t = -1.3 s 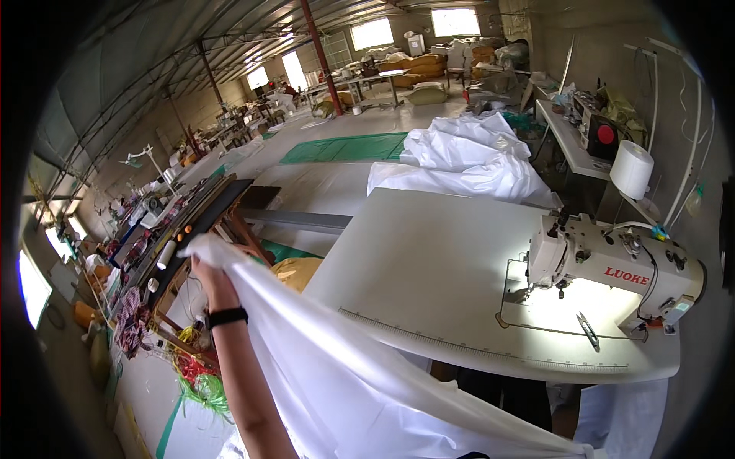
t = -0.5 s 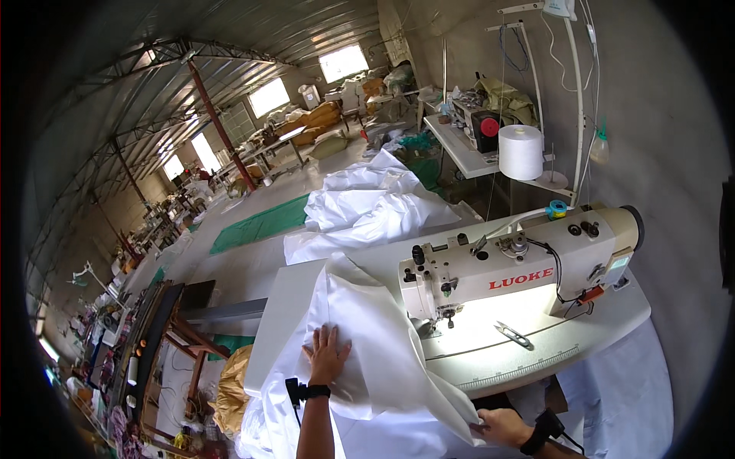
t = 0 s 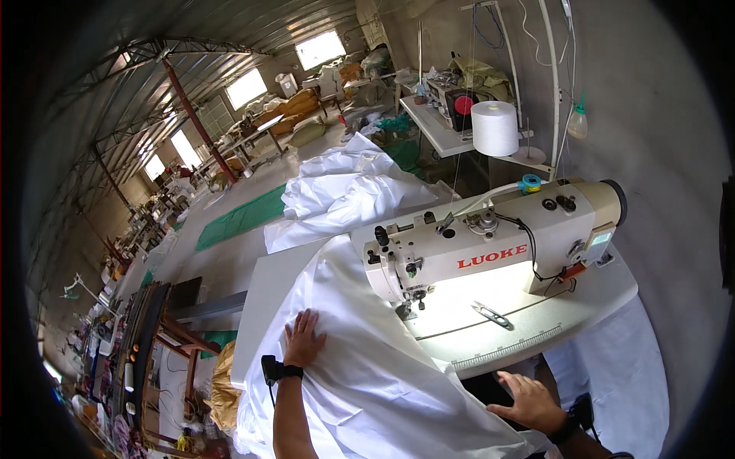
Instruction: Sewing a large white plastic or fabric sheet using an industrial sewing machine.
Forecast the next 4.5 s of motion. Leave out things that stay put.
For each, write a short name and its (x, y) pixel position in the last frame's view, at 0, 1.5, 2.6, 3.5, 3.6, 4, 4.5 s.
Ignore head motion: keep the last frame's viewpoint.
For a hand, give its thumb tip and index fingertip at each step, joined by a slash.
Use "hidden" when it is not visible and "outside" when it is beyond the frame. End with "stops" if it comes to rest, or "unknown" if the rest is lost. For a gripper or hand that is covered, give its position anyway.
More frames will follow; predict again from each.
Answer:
large white woven sheet: (362, 379) (345, 383) (389, 394) stops
left hand: (324, 338)/(314, 316) (298, 383)/(294, 377) (359, 451)/(361, 455) outside outside outside outside
right hand: (484, 413)/(499, 380) (360, 364)/(356, 345) (536, 389)/(541, 385) outside outside outside outside

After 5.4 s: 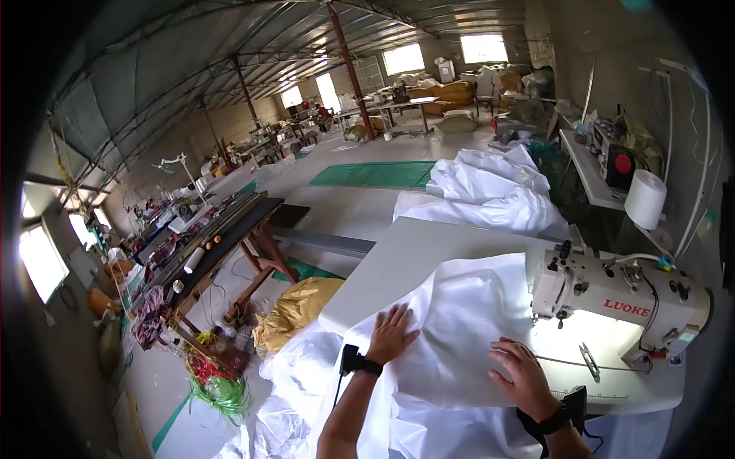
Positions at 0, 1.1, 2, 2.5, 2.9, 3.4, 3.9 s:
large white woven sheet: (448, 361) (444, 369) (441, 364) (499, 327) stops
translucent plastic liner sheet: hidden (327, 438) (275, 379) (286, 404) (255, 458) (199, 415) (267, 359)
left hand: (418, 335)/(408, 312) (353, 389)/(352, 389) (227, 311)/(228, 311) outside unknown
right hand: (494, 372)/(495, 354) (456, 365)/(456, 355) (472, 350)/(475, 346) (338, 380)/(325, 333) (283, 455)/(279, 448) outside outside

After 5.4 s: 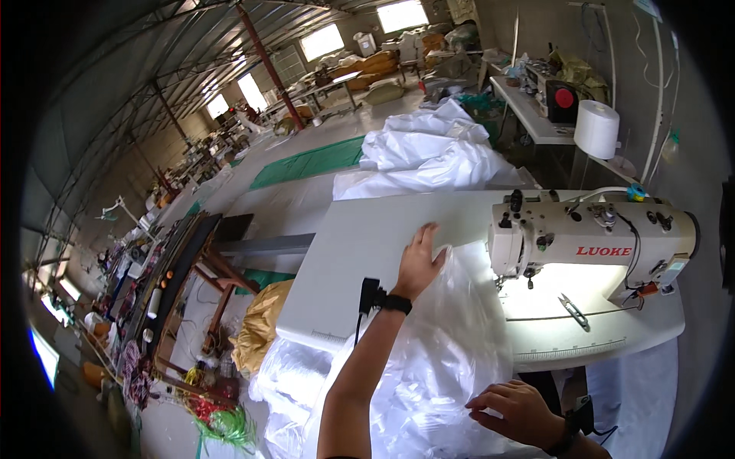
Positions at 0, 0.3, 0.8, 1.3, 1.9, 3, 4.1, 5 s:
translucent plastic liner sheet: (419, 361) (407, 393) stops
left hand: (445, 248)/(439, 226) (439, 189)/(433, 161) (391, 303)/(395, 301) outside outside outside (287, 456)/outside (339, 307)/(321, 286)
right hand: (478, 413)/(480, 405) outside/(390, 454) (386, 429)/(388, 446) (391, 412)/(396, 434) outside outside outside unknown

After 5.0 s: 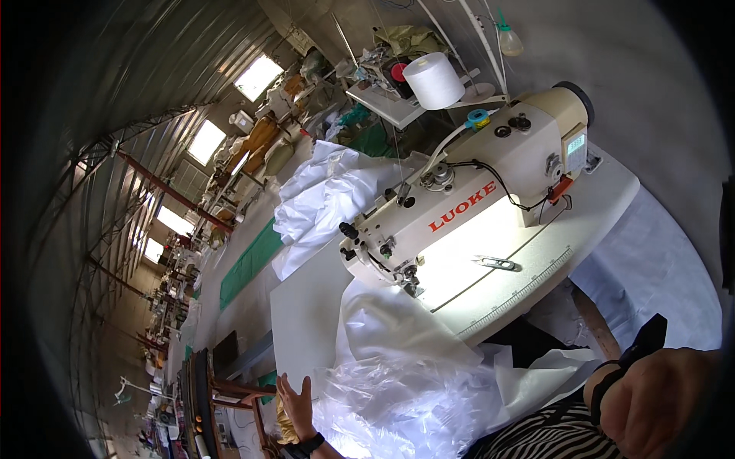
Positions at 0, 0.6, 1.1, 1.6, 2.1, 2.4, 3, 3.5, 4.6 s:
large white woven sheet: (396, 333) (396, 333) (396, 333) (412, 370) (377, 329) (377, 329) (403, 357) (430, 377) (444, 383)
translucent plastic liner sheet: (396, 407) (381, 367) (416, 373) (419, 384) (397, 386) (404, 367) (411, 359) (437, 381) (449, 377)
left hand: (308, 381)/(287, 373) (301, 311)/(301, 310) (349, 332)/(345, 317) (370, 338)/(370, 331) (322, 344)/(319, 333) (295, 314)/(295, 310) (387, 312)/(374, 298) (425, 333)/(405, 311) (445, 319)/(434, 302)

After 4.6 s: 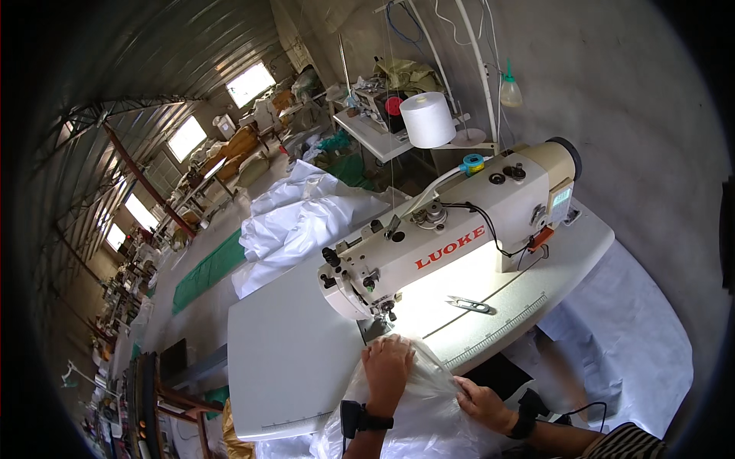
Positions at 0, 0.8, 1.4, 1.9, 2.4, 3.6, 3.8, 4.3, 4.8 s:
large white woven sheet: (413, 419) (396, 412) (367, 407) (375, 408) (376, 394) (376, 401) (372, 403) (364, 395) (349, 368)
translucent plastic liner sheet: (413, 413) (390, 417) (362, 412) (376, 412) (377, 394) (358, 398) (360, 399) (357, 390) (339, 357)
left hand: (417, 357)/(408, 338) (404, 356)/(406, 347) (417, 364)/(400, 340) (404, 351)/(388, 329) (367, 351)/(352, 333) (419, 445)/(417, 445) (463, 447)/(460, 446) (337, 399)/(313, 386) (309, 332)/(295, 320)
right hand: (456, 398)/(456, 379) (443, 411)/(431, 390) (438, 404)/(427, 373) (424, 390)/(412, 368) (410, 360)/(404, 341) (474, 438)/(468, 440) (464, 430)/(461, 407) (455, 423)/(442, 402) (415, 371)/(405, 347)

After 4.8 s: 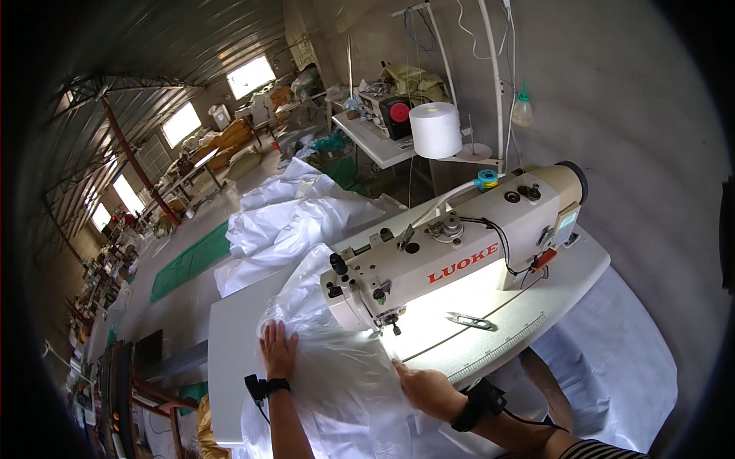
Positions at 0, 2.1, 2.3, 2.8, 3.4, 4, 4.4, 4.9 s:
large white woven sheet: (339, 379) (375, 438) (362, 448) outside (375, 444) (367, 433) (350, 422) (360, 419)
translucent plastic liner sheet: (327, 367) (325, 411) (311, 409) (298, 396) (300, 393) (294, 393) (326, 414) (341, 415)
left hand: (296, 338)/(281, 324) outside outside outside outside/(274, 452) outside/(274, 452) outside outside
right hand: (408, 385)/(399, 360) (441, 421)/(435, 422) (427, 458)/(425, 449) (457, 455)/(453, 439) (466, 453)/(459, 449) (465, 457)/(459, 452) (466, 450)/(458, 443) (457, 442)/(453, 417)

